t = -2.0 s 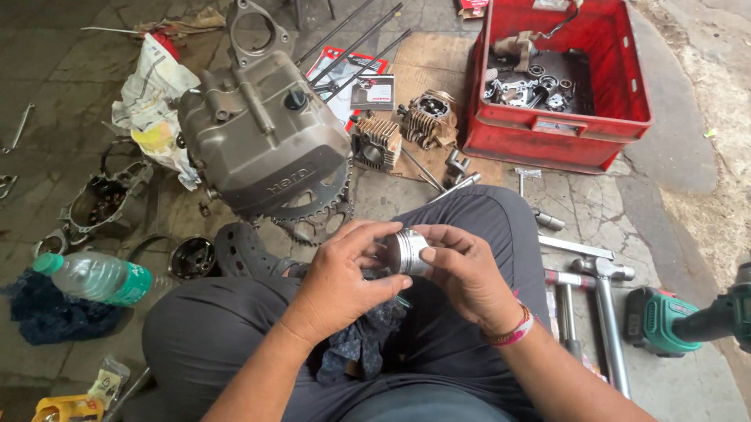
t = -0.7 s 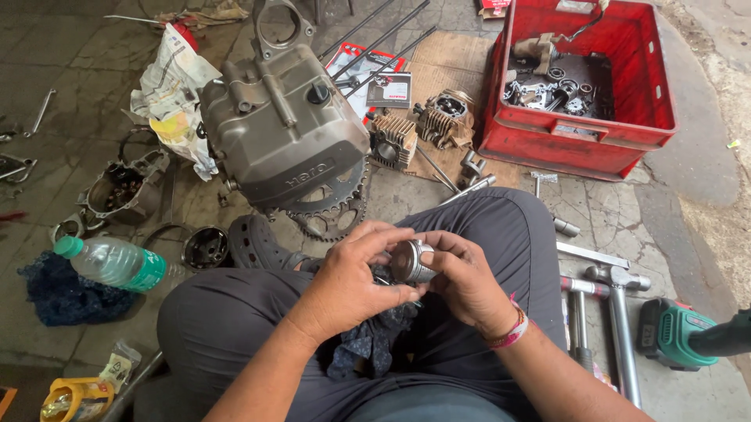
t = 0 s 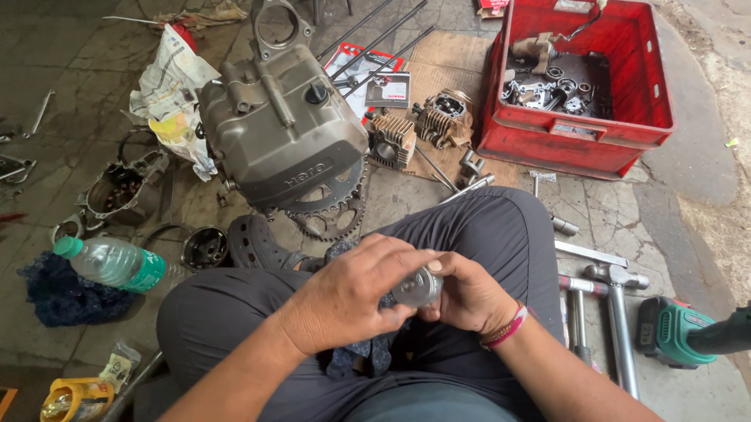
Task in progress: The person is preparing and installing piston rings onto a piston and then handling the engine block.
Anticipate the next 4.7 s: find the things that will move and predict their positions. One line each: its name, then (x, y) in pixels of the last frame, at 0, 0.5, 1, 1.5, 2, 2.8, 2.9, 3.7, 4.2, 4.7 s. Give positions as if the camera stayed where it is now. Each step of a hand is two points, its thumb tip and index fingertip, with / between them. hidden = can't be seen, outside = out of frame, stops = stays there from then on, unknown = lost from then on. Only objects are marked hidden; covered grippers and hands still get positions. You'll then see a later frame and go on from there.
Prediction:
silver metal piston with rings: (417, 287) (417, 309) (401, 287) (399, 288) (392, 291) (386, 293) (386, 293) (388, 297) (388, 298) (395, 292)
left hand: (405, 307)/(429, 249) (394, 329)/(449, 273) (406, 318)/(385, 262) (402, 316)/(390, 267) (395, 315)/(384, 262) (387, 312)/(382, 276) (386, 312)/(380, 276) (383, 321)/(383, 276) (385, 319)/(379, 278) (385, 306)/(383, 278)
right hand: (436, 262)/(408, 268) (429, 272)/(401, 290) (415, 285)/(397, 263) (412, 288)/(396, 266) (408, 299)/(394, 269) (401, 316)/(390, 276) (399, 318)/(388, 276) (404, 313)/(389, 277) (400, 323)/(390, 279) (412, 307)/(397, 272)

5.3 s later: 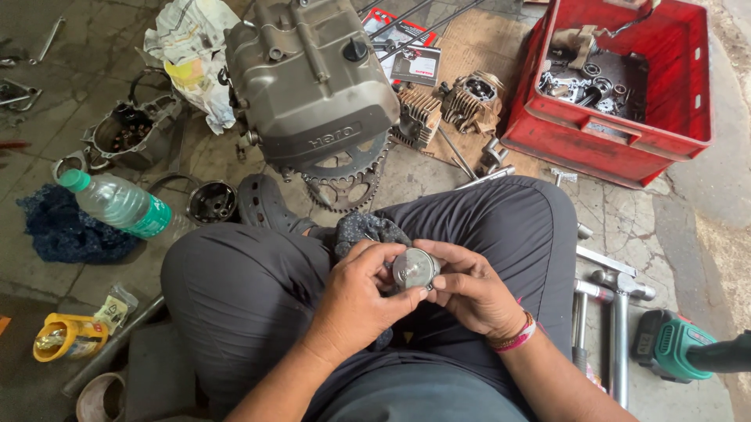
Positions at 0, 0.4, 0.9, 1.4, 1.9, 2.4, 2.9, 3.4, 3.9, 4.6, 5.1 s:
silver metal piston with rings: (414, 270) (411, 272) (414, 272) (415, 274) (418, 276) (412, 278) (410, 280) (410, 280) (410, 279) (416, 286) (415, 286)
left hand: (423, 295)/(406, 252) (420, 296)/(405, 248) (421, 295)/(406, 255) (421, 298)/(409, 253) (426, 302)/(401, 255) (418, 297)/(400, 259) (413, 284)/(392, 260) (416, 296)/(396, 253) (413, 295)/(397, 260) (421, 317)/(403, 260) (416, 317)/(404, 259)
right hand: (438, 283)/(418, 246) (434, 284)/(418, 246) (436, 285)/(421, 250) (435, 282)/(423, 253) (432, 294)/(426, 256) (421, 300)/(417, 256) (418, 303)/(416, 256) (419, 300)/(416, 255) (419, 300)/(414, 255) (442, 289)/(421, 255) (442, 276)/(418, 256)

